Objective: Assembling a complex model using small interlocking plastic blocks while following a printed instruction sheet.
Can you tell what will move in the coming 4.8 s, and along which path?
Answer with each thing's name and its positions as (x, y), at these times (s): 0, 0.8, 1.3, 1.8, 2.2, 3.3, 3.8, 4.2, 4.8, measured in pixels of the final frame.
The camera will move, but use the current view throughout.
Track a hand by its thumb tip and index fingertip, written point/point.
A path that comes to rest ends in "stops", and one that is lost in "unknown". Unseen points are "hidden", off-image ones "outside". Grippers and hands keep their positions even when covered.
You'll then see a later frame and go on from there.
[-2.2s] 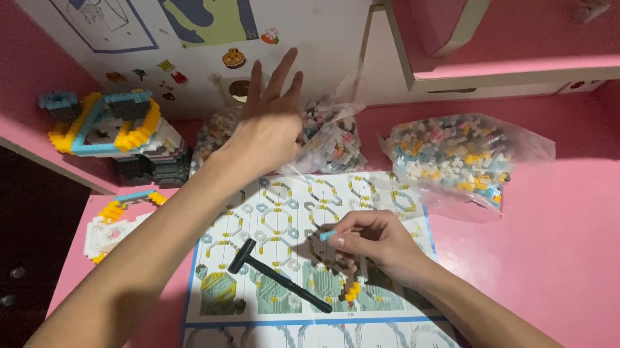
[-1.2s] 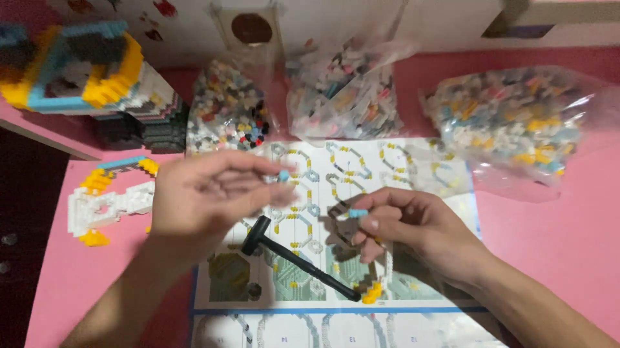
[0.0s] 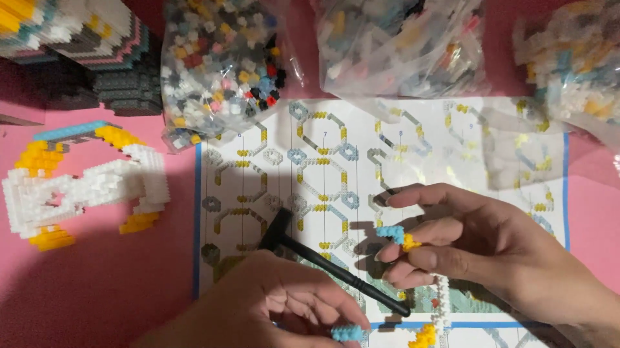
curved blue, yellow and white block assembly: (417, 247) (414, 245) (411, 246) (414, 252) (414, 249) (414, 254) (410, 272) (414, 290) (425, 326)
light blue brick: (348, 333) (353, 310) (357, 313) (359, 321) (352, 317) (351, 316) (363, 316) (362, 304) (364, 301)
left hand: outside/(361, 326) (342, 344)/(362, 292) (343, 314)/(364, 310) (347, 313)/(369, 319) (344, 325)/(369, 313) (348, 322)/(368, 318) (354, 320)/(373, 312) (358, 316)/(373, 308) (359, 310)/(375, 310)
right hand: (416, 255)/(387, 209) (418, 254)/(389, 216) (416, 256)/(386, 213) (414, 266)/(394, 246) (415, 262)/(394, 245) (415, 271)/(394, 259) (411, 286)/(386, 276) (403, 312)/(389, 297) (388, 295)/(380, 308)

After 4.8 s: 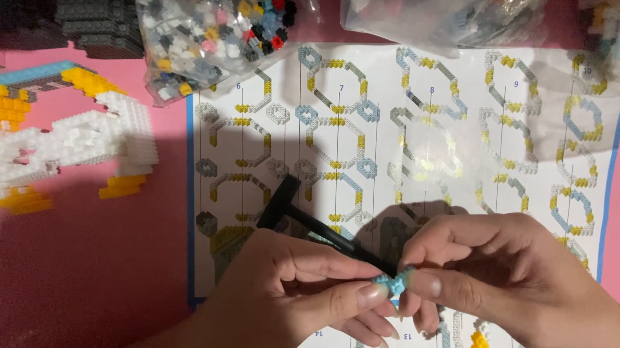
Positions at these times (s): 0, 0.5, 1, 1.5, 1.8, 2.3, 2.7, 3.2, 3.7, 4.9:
curved blue, yellow and white block assembly: (455, 314) (452, 316) (448, 316) (445, 324) (446, 329) (449, 268) (495, 329) outside outside (514, 293)
light blue brick: (384, 283) (383, 282) (380, 280) (380, 280) (380, 279) (413, 271) (445, 258) (462, 278) (460, 280) (479, 266)
left hand: (380, 294)/(395, 292) (382, 294)/(397, 294) (381, 293)/(396, 290) (376, 293)/(389, 285) (386, 298)/(396, 287) (403, 277)/(373, 288) outside outside outside (431, 253)/(409, 308)
right hand: (413, 278)/(401, 291) (409, 273)/(399, 292) (405, 271)/(395, 290) (400, 270)/(397, 290) (403, 272)/(397, 287) (432, 272)/(427, 274) (470, 262)/(463, 271) (490, 286)/(475, 289) (489, 286)/(474, 288) (442, 330)/(475, 311)

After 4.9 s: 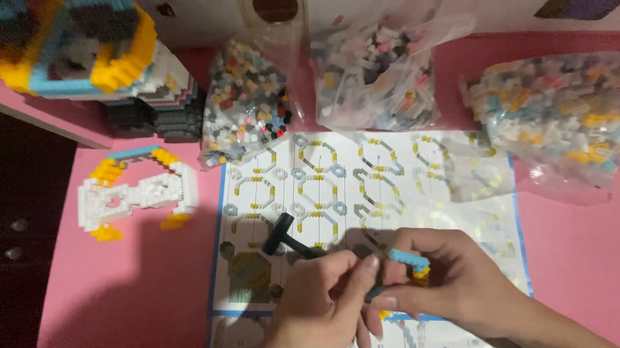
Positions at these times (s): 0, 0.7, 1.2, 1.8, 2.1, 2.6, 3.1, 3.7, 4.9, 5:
curved blue, yellow and white block assembly: (420, 272) (401, 241) (394, 281) (402, 301) (401, 303) (400, 303) (403, 306) (392, 273) (399, 278) (398, 279)
light blue brick: (399, 256) (382, 238) (383, 259) hidden hidden hidden hidden hidden hidden hidden
light blue brick: hidden (343, 262) (344, 267) (347, 278) (346, 279) (344, 281) (346, 286) (353, 282) (358, 282) (358, 283)
left hand: (379, 258)/(367, 302) (352, 270)/(362, 271) (338, 270)/(356, 269) (340, 281)/(357, 286) (340, 282)/(357, 288) (339, 285)/(357, 293) (340, 287)/(357, 301) (340, 285)/(352, 294) (342, 280)/(355, 286) (344, 280)/(354, 293)
right hand: (378, 299)/(401, 289) (383, 258)/(362, 251) (387, 261)/(374, 263) (378, 281)/(365, 279) (378, 283)/(364, 282) (374, 285)/(363, 288) (372, 289)/(363, 295) (375, 299)/(357, 279) (377, 293)/(367, 285) (373, 293)/(364, 287)

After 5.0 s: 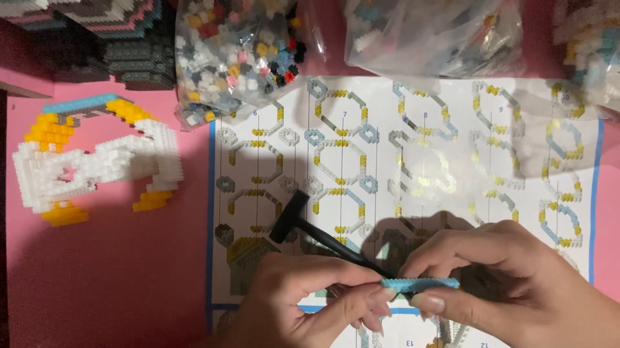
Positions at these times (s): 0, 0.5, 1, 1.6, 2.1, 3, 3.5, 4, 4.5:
curved blue, yellow and white block assembly: (451, 284) (460, 295) (462, 319) (480, 323) outside (564, 267) (567, 264) stops
light blue brick: (394, 284) (403, 295) (412, 262) (409, 265) (558, 315) (522, 181) (515, 186) stops
left hand: (382, 287)/(390, 298) (396, 307)/(396, 301) outside/(419, 335) (398, 347)/(412, 338) unknown
right hand: (414, 297)/(398, 284) (419, 308)/(405, 306) (436, 282)/(419, 275) (442, 294)/(440, 293) outside (551, 211)/(517, 245) (548, 219)/(516, 243) stops

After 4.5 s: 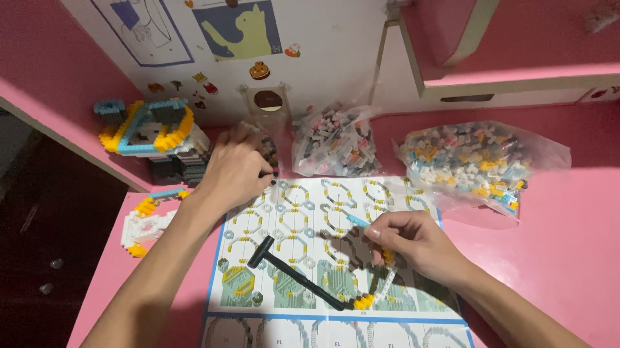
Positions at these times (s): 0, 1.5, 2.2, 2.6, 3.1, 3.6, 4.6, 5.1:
curved blue, yellow and white block assembly: (388, 256) (370, 264) (369, 286) (351, 291) (341, 294) (346, 294) (331, 304) (340, 303)
light blue brick: (354, 218) (350, 246) (349, 270) (331, 271) hidden hidden hidden hidden
tiny light blue brick: hidden hidden (324, 291) (320, 275) (318, 271) (318, 266) (316, 265) (317, 261)
right hand: (369, 232)/(367, 251) (361, 245)/(358, 263) (361, 271)/(349, 268) (342, 273)/(327, 268) (332, 277)/(316, 264) (334, 273)/(316, 263) (333, 281)/(332, 286) (340, 270)/(339, 280)

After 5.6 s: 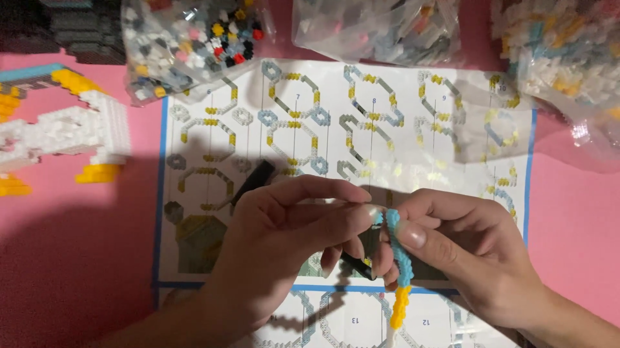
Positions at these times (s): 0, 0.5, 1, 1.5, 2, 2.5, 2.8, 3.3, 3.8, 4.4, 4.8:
curved blue, yellow and white block assembly: (403, 288) (402, 289) (401, 289) (395, 288) (395, 289) (395, 292) (384, 283) (394, 287) (407, 297) (421, 266) (438, 230)
left hand: (361, 217)/(366, 202) (360, 219)/(368, 208) (361, 219)/(367, 215) (358, 219)/(368, 210) (363, 226)/(373, 219) (361, 233)/(358, 193) (360, 216)/(343, 192) (364, 220)/(349, 206) (367, 234)/(348, 208) (345, 207)/(331, 180) (333, 244)/(314, 218)
right hand: (404, 230)/(388, 249) (401, 229)/(381, 253) (400, 230)/(379, 248) (397, 230)/(375, 248) (396, 234)/(376, 249) (391, 240)/(385, 248) (377, 257)/(371, 244) (375, 250)/(380, 260) (384, 246)/(377, 269) (401, 238)/(394, 222) (419, 183)/(416, 166)

